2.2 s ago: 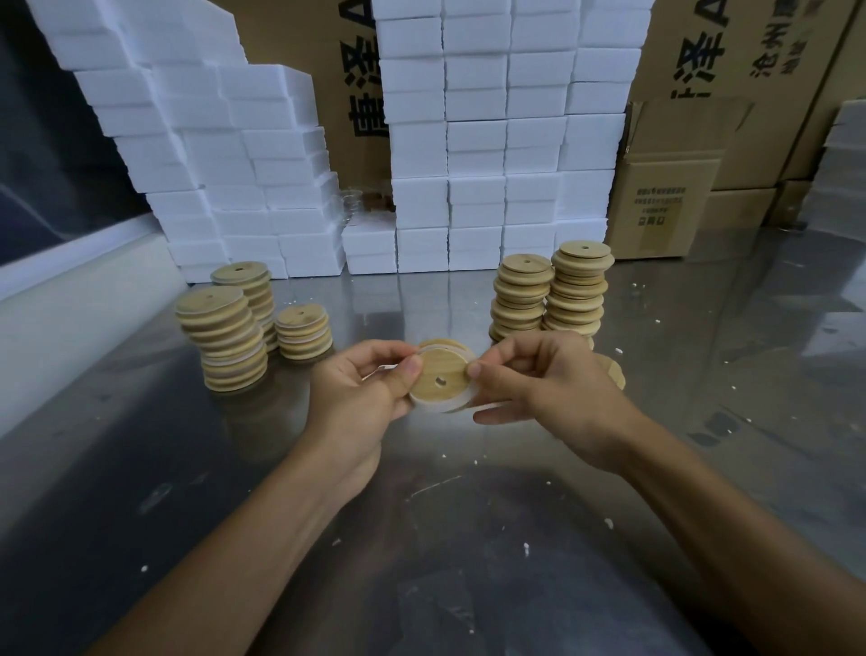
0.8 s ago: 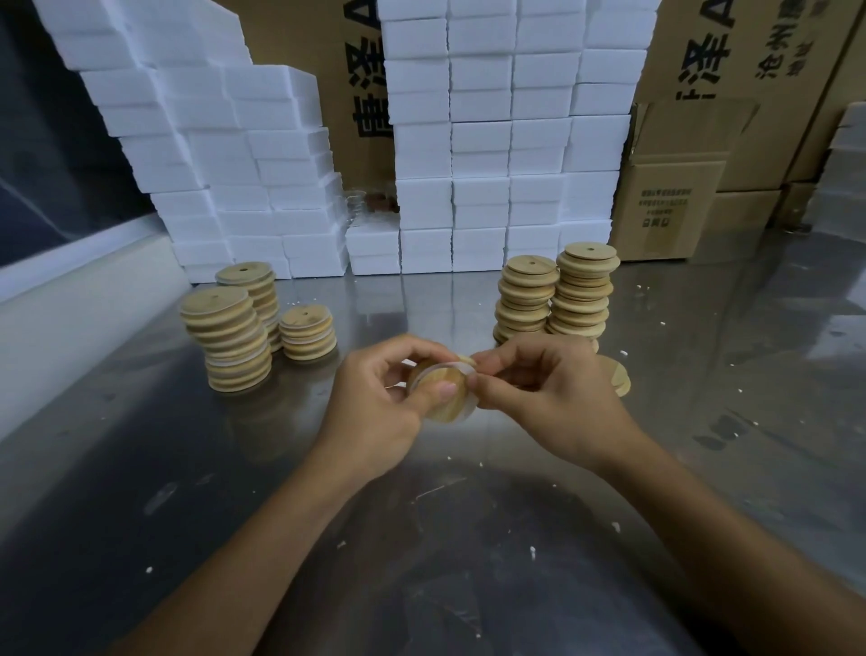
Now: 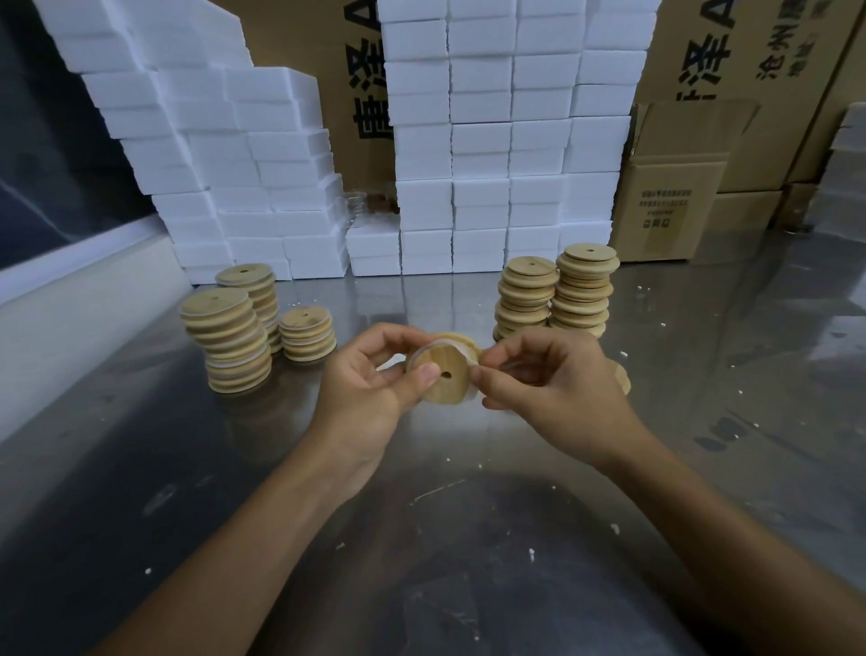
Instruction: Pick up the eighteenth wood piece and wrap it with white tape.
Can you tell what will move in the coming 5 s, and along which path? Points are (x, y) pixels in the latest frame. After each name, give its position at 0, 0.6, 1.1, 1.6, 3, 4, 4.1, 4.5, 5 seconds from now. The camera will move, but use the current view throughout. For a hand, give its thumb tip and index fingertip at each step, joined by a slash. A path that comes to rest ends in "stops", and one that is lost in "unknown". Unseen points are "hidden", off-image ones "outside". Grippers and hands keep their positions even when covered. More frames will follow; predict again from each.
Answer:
round wooden lid with hole: (445, 371) (456, 385) (440, 389) (435, 373) (434, 378) (442, 383) (440, 381) (450, 397) (457, 383)
translucent white ring: (448, 349) (453, 357) (445, 366) (438, 350) (434, 361) (443, 364) (442, 360) (448, 374) (453, 358)
left hand: (438, 372)/(433, 346) (461, 373)/(450, 356) (437, 379)/(443, 358) (425, 366)/(420, 343) (436, 378)/(420, 354) (432, 374)/(424, 363) (428, 372)/(420, 360) (445, 384)/(444, 369) (442, 372)/(436, 361)
right hand: (474, 371)/(480, 371) (480, 362)/(479, 354) (476, 370)/(471, 372) (466, 376)/(469, 379) (464, 385)/(468, 385) (465, 385)/(471, 381) (464, 388)/(472, 385) (467, 378)/(472, 380) (473, 369)/(484, 362)

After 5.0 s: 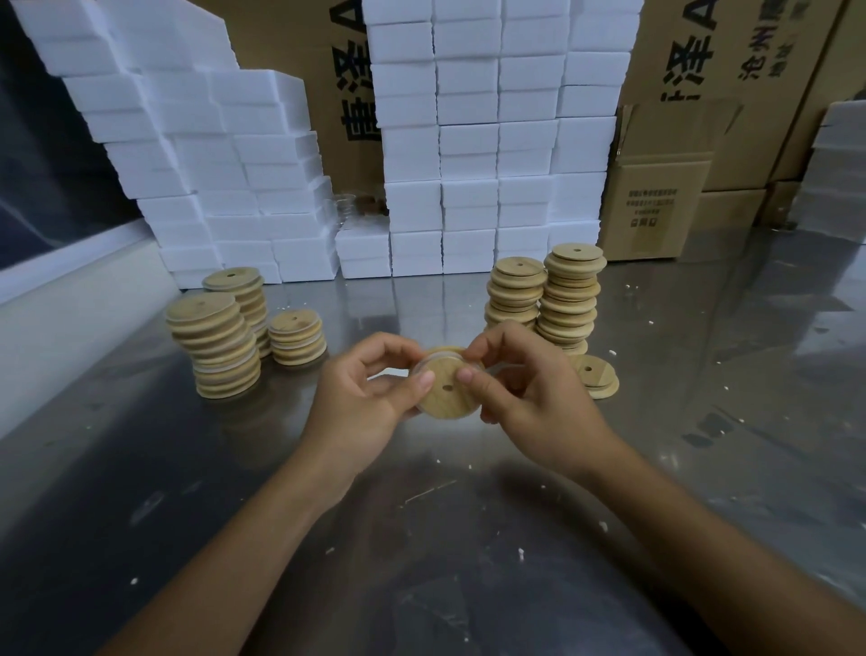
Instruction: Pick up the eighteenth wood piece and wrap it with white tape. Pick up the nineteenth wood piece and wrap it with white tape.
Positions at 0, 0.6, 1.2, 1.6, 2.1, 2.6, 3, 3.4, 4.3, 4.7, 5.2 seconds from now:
round wooden lid with hole: (445, 384) (447, 366) (431, 364) (406, 353) (280, 382) (289, 375) (281, 376) stops
round wooden lid with hole: (595, 376) (595, 376) (595, 376) (595, 376) (595, 376) (595, 376) (564, 373) (570, 372) (480, 378) (452, 397) (442, 405)
translucent white ring: (441, 360) (452, 396) (419, 389) (407, 375) hidden hidden hidden hidden hidden hidden hidden
translucent white ring: hidden hidden hidden hidden hidden hidden hidden (372, 384) (451, 384) (447, 401) (442, 402)
left hand: (431, 374)/(425, 363) (436, 374)/(412, 360) (459, 388)/(431, 334) (440, 372)/(414, 333) (314, 372)/(272, 397) (299, 383)/(295, 390) (378, 398)/(369, 383) (385, 404)/(378, 403) (420, 372)/(426, 353) (424, 370)/(426, 370) (443, 386)/(442, 377)
right hand: (462, 370)/(472, 363) (472, 358)/(483, 357) (452, 369)/(460, 348) (454, 365)/(453, 351) (464, 365)/(458, 372) (485, 362)/(481, 374) (536, 388)/(550, 365) (553, 379)/(569, 361) (478, 369)/(465, 345) (439, 388)/(433, 373) (456, 370)/(432, 377)

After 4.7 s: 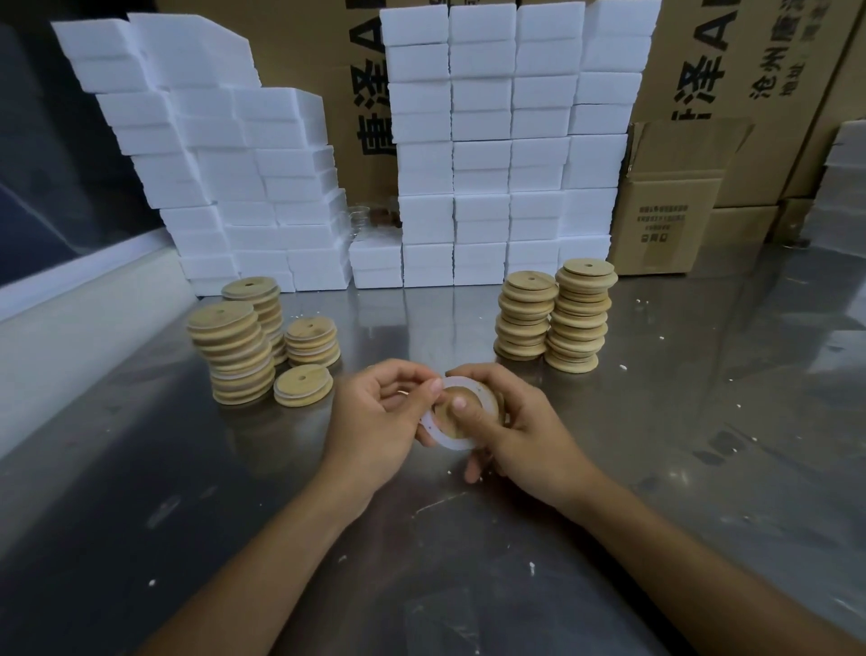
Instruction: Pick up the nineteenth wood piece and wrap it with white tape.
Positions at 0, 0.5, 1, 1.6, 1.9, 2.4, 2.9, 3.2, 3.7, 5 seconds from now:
round wooden lid with hole: (467, 410) (458, 417) (443, 401) (440, 394) (445, 402) (444, 407) (435, 403) (427, 389) (442, 398) (449, 394)
translucent white ring: (459, 413) (454, 413) (443, 412) (441, 405) (443, 413) (444, 419) (435, 417) (426, 405) (440, 392) (448, 379)
left hand: (436, 382)/(439, 381) (455, 398)/(454, 389) (437, 381)/(432, 368) (426, 377)/(425, 372) (430, 387)/(428, 376) (447, 391)/(453, 386) (438, 378)/(439, 370) (421, 367)/(423, 362) (445, 386)/(442, 370) (444, 381)/(431, 370)
right hand: (452, 400)/(445, 385) (468, 382)/(444, 388) (472, 385)/(468, 394) (469, 394)/(471, 398) (471, 396)/(471, 393) (465, 394)/(465, 392) (470, 399)/(467, 400) (457, 401)/(464, 404) (468, 386)/(465, 387) (472, 377)/(473, 387)

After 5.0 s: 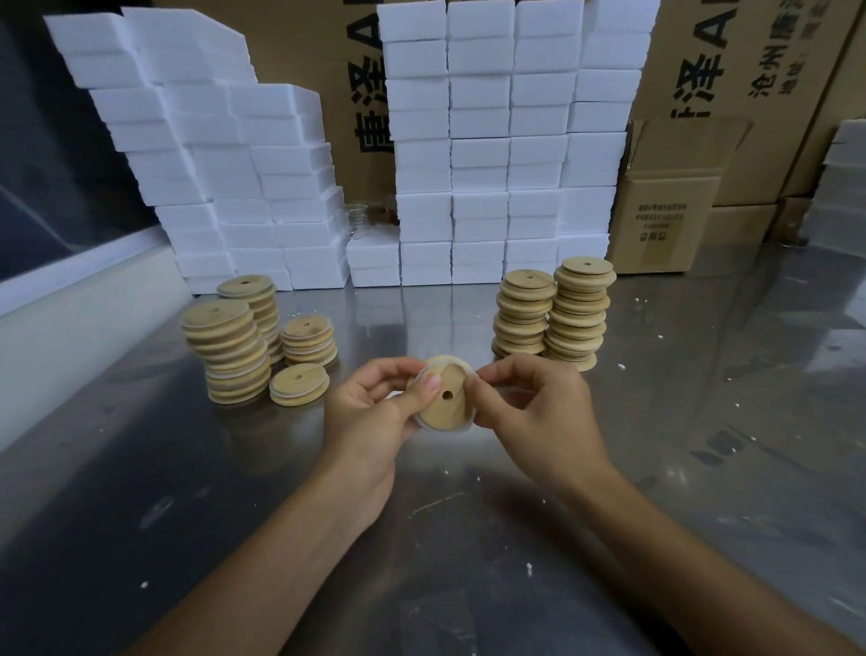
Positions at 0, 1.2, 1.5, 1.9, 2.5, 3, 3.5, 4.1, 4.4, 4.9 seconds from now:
round wooden lid with hole: (445, 394) (433, 389) (453, 406) (453, 405) (456, 405) (444, 384) (442, 374) (463, 373) (454, 370) (312, 361)
translucent white ring: (445, 379) (433, 371) (449, 388) (447, 389) (453, 387) (444, 384) (442, 377) (463, 376) (454, 382) (316, 372)
left hand: (441, 381)/(428, 369) (425, 378)/(417, 360) (449, 404)/(439, 369) (446, 411)/(439, 379) (442, 384)/(442, 376) (415, 372)/(409, 378) (425, 377)/(407, 378) (429, 390)/(435, 399) (432, 384)/(427, 391) (305, 364)/(297, 366)
right hand: (469, 376)/(471, 386) (464, 389)/(466, 398) (472, 380)/(468, 384) (472, 380)/(468, 383) (468, 382)/(464, 374) (467, 384)/(469, 370) (458, 389)/(463, 349) (490, 360)/(491, 359) (481, 366)/(485, 357) (483, 370)/(480, 369)

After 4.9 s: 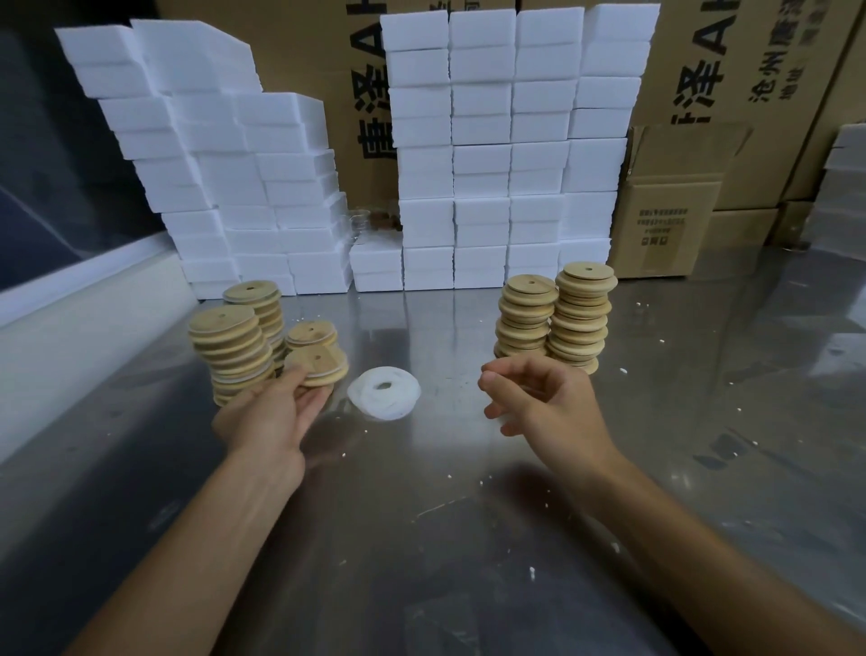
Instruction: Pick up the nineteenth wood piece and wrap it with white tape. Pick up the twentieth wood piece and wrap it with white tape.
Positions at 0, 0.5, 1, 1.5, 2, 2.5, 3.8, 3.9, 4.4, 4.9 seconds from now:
round wooden lid with hole: (317, 365) (301, 374) stops
round wooden lid with hole: (587, 275) (587, 275) (587, 275) (585, 279) (606, 269) (510, 373) (466, 388) (470, 386) (455, 407) (465, 412)
translucent white ring: hidden hidden hidden hidden (387, 389) (382, 392) (454, 392) (457, 390) (456, 407) (467, 408)
left hand: (310, 369)/(302, 371) (295, 379)/(281, 380) (300, 382)/(296, 372) (393, 412)/(385, 389) (381, 410)/(379, 411) (381, 397)/(362, 381) (427, 381)/(428, 389) (430, 380)/(435, 393) (428, 388)/(428, 400) (462, 399)/(448, 395)
right hand: (486, 374)/(482, 373) (495, 369)/(494, 371) (536, 335)/(541, 310) (581, 298)/(588, 271) (605, 276)/(621, 264) (502, 373)/(504, 362) (477, 388)/(477, 386) (470, 393)/(480, 379) (469, 393)/(464, 396) (478, 385)/(473, 383)

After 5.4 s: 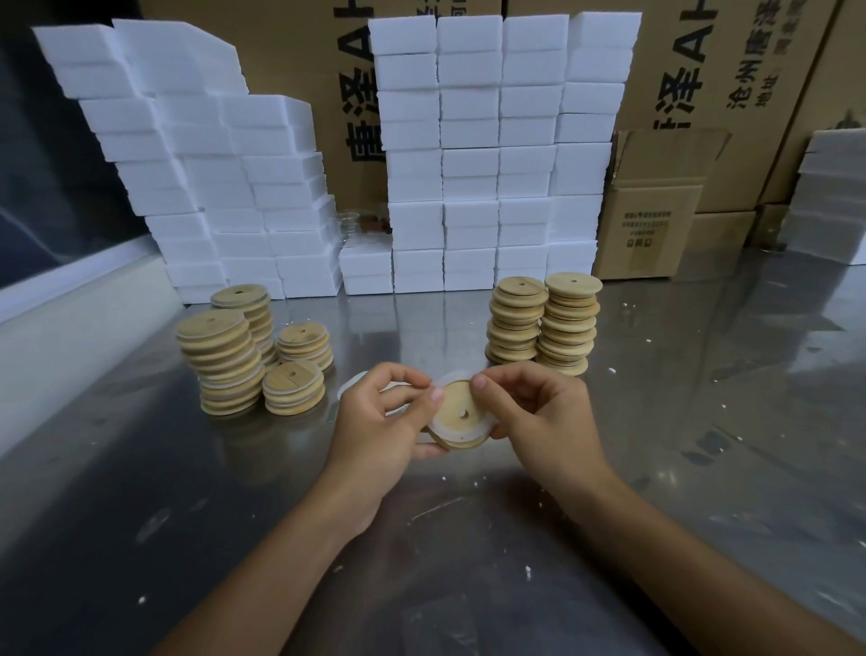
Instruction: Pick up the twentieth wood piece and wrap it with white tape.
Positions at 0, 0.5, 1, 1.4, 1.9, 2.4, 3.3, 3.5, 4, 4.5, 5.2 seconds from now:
round wooden lid with hole: (460, 411) (452, 410) (451, 407) (447, 398) (451, 392) (452, 399) (436, 407) (436, 412) (440, 387) (452, 404) (440, 404)
translucent white ring: (460, 407) (452, 410) (451, 405) (447, 397) (451, 393) (451, 397) (433, 400) (433, 410) (440, 385) (443, 400) (438, 397)
left hand: (437, 391)/(431, 389) (428, 393)/(437, 378) (426, 389)/(437, 375) (415, 387)/(420, 380) (417, 385)/(420, 378) (445, 400)/(422, 389) (442, 387)/(439, 372) (442, 394)/(439, 377) (435, 380)/(418, 373) (451, 393)/(452, 372) (437, 397)/(435, 378)
right hand: (475, 382)/(473, 384) (475, 391)/(474, 397) (481, 394)/(478, 396) (480, 396)/(478, 402) (482, 397)/(484, 402) (481, 389)/(484, 394) (468, 401)/(468, 399) (470, 408)/(469, 405) (463, 389)/(469, 389) (478, 383)/(470, 376) (469, 396)/(466, 393)

